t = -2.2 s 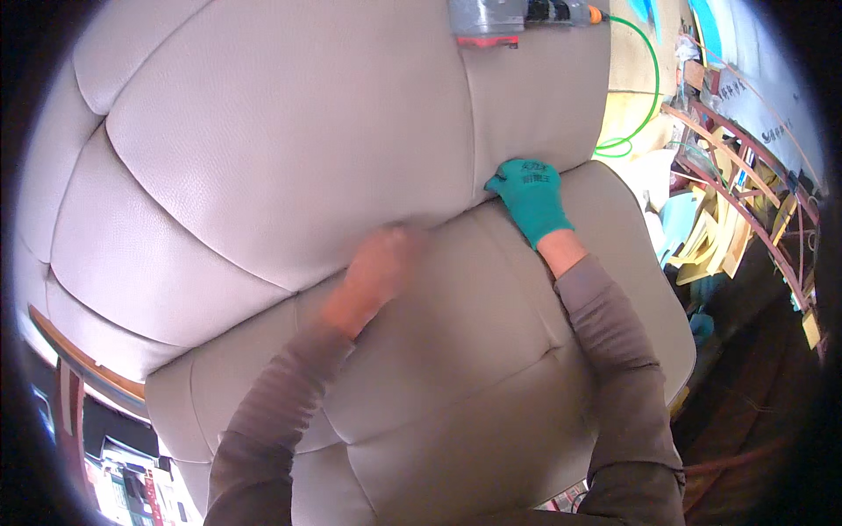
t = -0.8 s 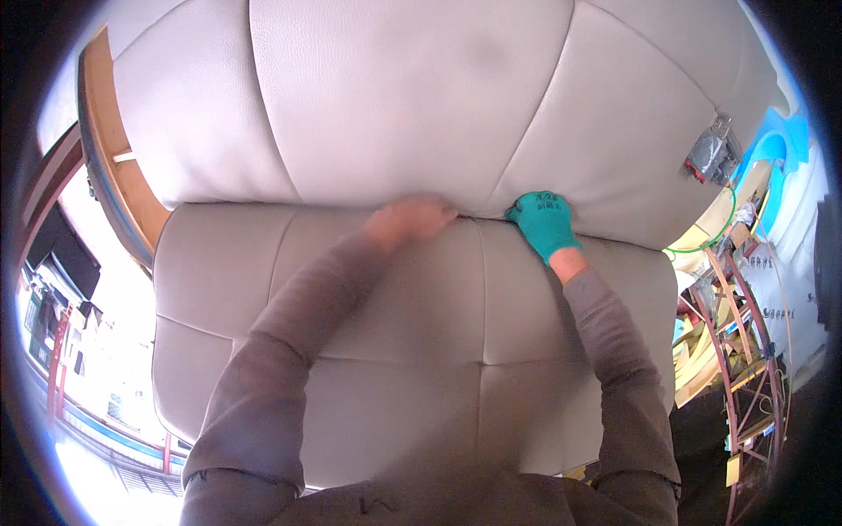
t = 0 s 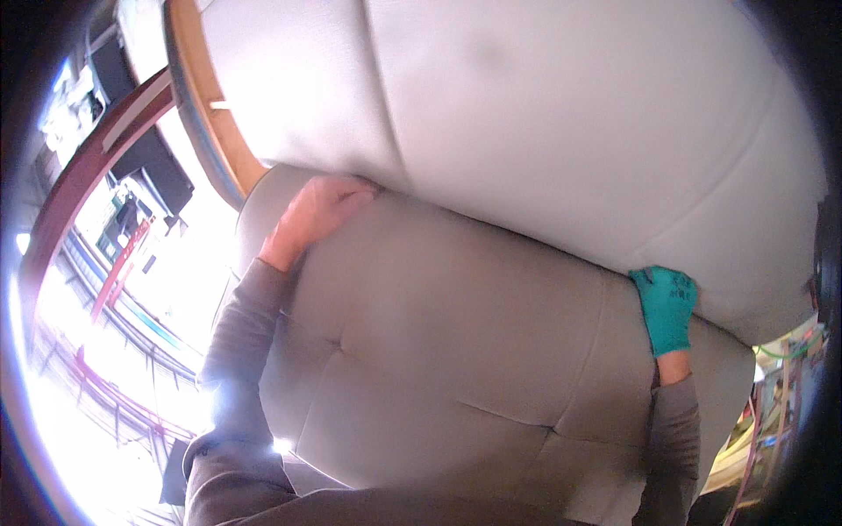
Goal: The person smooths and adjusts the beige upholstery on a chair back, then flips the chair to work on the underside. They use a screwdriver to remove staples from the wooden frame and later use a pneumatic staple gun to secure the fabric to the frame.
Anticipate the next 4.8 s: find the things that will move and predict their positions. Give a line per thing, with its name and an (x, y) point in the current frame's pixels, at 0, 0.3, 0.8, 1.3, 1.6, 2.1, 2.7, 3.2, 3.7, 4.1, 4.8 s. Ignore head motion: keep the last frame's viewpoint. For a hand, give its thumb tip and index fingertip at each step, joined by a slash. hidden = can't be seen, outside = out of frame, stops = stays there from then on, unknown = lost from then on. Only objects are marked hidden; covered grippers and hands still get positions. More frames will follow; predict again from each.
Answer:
left hand: (374, 198)/(375, 190) (386, 191)/(377, 183) (382, 145)/(378, 148) (343, 139)/(326, 139) (286, 132)/(278, 124) (287, 138)/(288, 138) (286, 103)/(304, 120) (283, 103)/(294, 129) (273, 110)/(286, 123) (264, 112)/(279, 128) (257, 116)/(267, 115)
right hand: (635, 277)/(646, 278) (617, 278)/(629, 284) (414, 153)/(437, 159) (380, 145)/(399, 146) (389, 136)/(407, 144) (392, 139)/(411, 149) (358, 164)/(389, 160) (394, 134)/(401, 148) (652, 231)/(644, 241) (653, 262)/(655, 263) (641, 267)/(648, 271)

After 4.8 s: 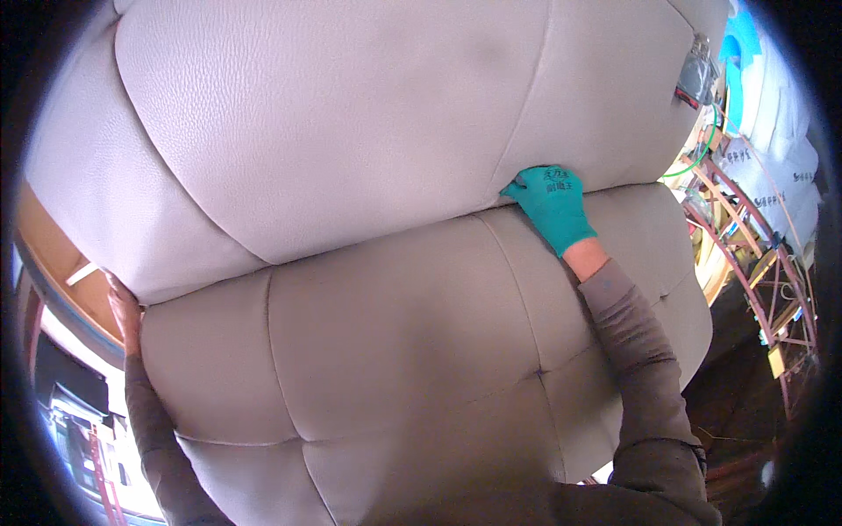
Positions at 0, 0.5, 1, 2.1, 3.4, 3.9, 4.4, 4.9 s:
left hand: (109, 275)/(118, 268) (380, 269)/(387, 245) (475, 239)/(470, 231) (518, 428)/(518, 384) (524, 289)/(516, 262) (438, 491)/(420, 475) (431, 474)/(423, 466) (482, 448)/(471, 437)
right hand: (509, 192)/(518, 190) (493, 181)/(501, 183) (498, 202)/(510, 197) (509, 134)/(518, 154) (542, 174)/(548, 175) (552, 179)/(557, 171) (648, 340)/(654, 326) (637, 340)/(638, 326)

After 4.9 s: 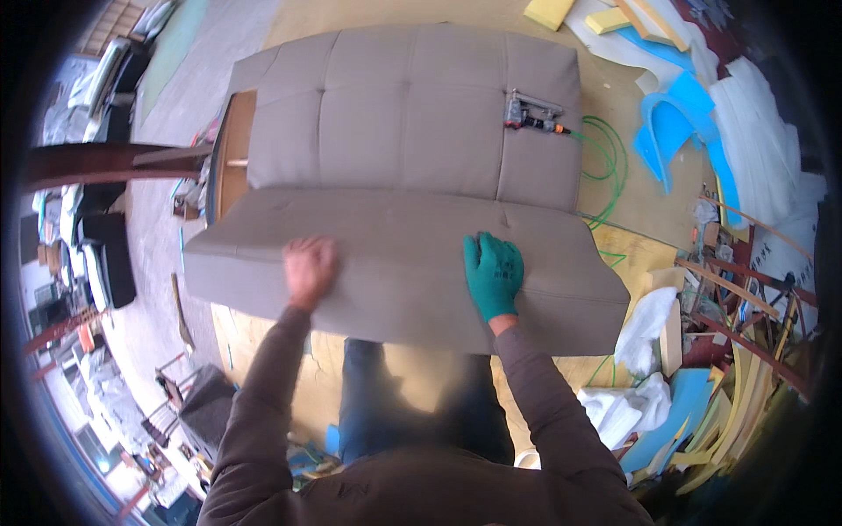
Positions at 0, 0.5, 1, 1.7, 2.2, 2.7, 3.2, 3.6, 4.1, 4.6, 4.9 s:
beige upholstered sofa chair: (408, 191) (408, 191) (408, 191) (408, 191) (408, 191) (408, 191) (408, 191) (405, 227) (394, 260) (397, 283) (402, 274)
pneumatic staple gun: (531, 113) (531, 113) (531, 113) (620, 148) (646, 238) (634, 249) (624, 260) stops
green air hose: (608, 164) (608, 164) (608, 171) (676, 217) (613, 186) (610, 322) stops
left hand: (334, 248)/(334, 246) (442, 259)/(441, 259) (423, 269)/(420, 265) (417, 273)/(409, 267) (424, 267)/(420, 262) (355, 240)/(349, 239) (359, 223)/(360, 215) (357, 279)/(355, 267) (359, 348)/(350, 333) (367, 382)/(361, 365) (343, 382)/(334, 364)
right hand: (473, 245)/(481, 245) (586, 230)/(577, 222) (600, 172)/(611, 164) (691, 175)/(688, 178) (656, 237)/(659, 234) (482, 247)/(491, 234) (494, 246)/(483, 221) (487, 296)/(482, 278) (462, 369)/(476, 353) (455, 398)/(469, 381) (454, 395)/(467, 377)

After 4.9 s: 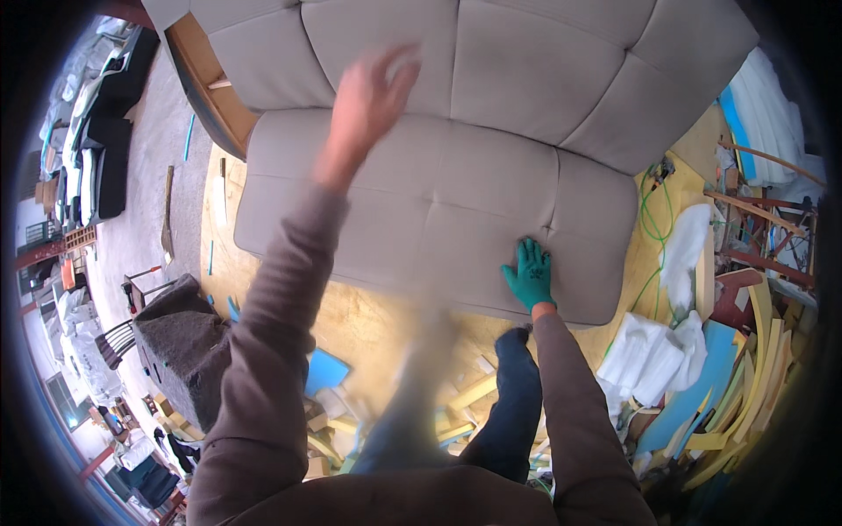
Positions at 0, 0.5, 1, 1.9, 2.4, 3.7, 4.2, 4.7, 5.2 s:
beige upholstered sofa chair: (447, 125) (453, 143) (526, 125) (527, 159) stops
pneumatic staple gun: (660, 170) (660, 170) (660, 170) (660, 170) (660, 170) (745, 97) (680, 17) outside (529, 17)
green air hose: (655, 217) (655, 217) (655, 217) (655, 217) (655, 217) (658, 60) (653, 25) (629, 9) (589, 27)
right hand: (504, 267)/(521, 243) (551, 326)/(552, 318) (656, 318)/(659, 304) (687, 271)/(680, 271) (682, 237)/(676, 240) (749, 119)/(748, 117) (679, 26)/(675, 25) outside (539, 17)/(530, 21)

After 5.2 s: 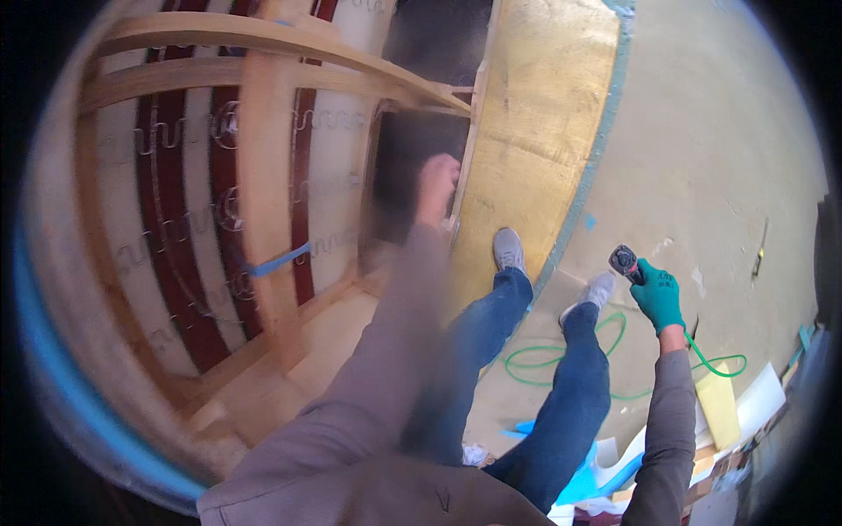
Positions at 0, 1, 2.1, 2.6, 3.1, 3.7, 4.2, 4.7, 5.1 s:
pneumatic staple gun: (629, 266) (582, 132) (601, 132) (603, 115) stops
green air hose: (566, 358) (655, 115) (655, 115) (655, 115) (690, 158) (685, 141) stops
yellow and black screwdriver: (759, 256) (759, 256) (759, 256) (759, 256) (759, 256) (759, 256) (759, 260) (755, 161) (539, 155)
left hand: (451, 160)/(456, 163) (393, 104)/(395, 100) (395, 104)/(399, 100) (393, 111)/(389, 110) (371, 102)/(372, 101) (308, 77)/(315, 71) (317, 90)/(329, 93) (344, 93)/(364, 89) (400, 108)/(404, 107)
right hand: (636, 285)/(635, 268) (590, 133)/(595, 133) (607, 133)/(611, 130) (618, 121)/(620, 112) (661, 263)/(662, 266) (710, 265)/(713, 271) (745, 236)/(748, 239) (756, 186)/(751, 177) (575, 157)/(565, 141)

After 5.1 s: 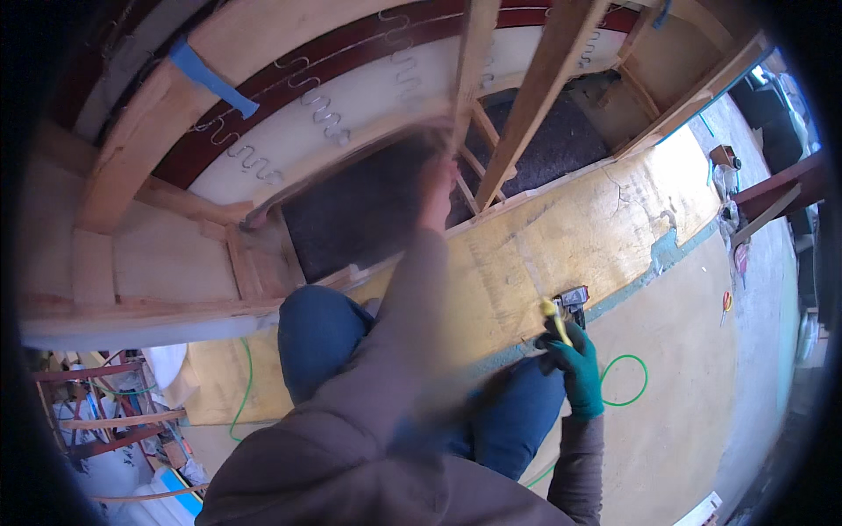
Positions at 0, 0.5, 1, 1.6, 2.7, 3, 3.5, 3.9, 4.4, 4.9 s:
yellow and black screwdriver: (553, 316) (470, 162) (418, 128) (394, 122) (396, 121) (419, 126) (429, 123) (404, 127) (432, 134) (467, 150)
left hand: (451, 148)/(452, 151) (445, 131)/(453, 136) (447, 134)/(459, 134) (450, 130)/(459, 134) (446, 136)/(449, 131) (447, 139)/(451, 135) (451, 143)/(449, 138) (449, 143)/(451, 136) (450, 140)/(452, 138) (444, 147)/(446, 147)
right hand: (558, 341)/(556, 319) (481, 205)/(493, 175) (431, 174)/(436, 141) (372, 167)/(377, 152) (339, 169)/(352, 162) (370, 195)/(372, 178) (371, 197)/(380, 178) (333, 173)/(348, 167) (391, 208)/(389, 193) (446, 220)/(442, 201)

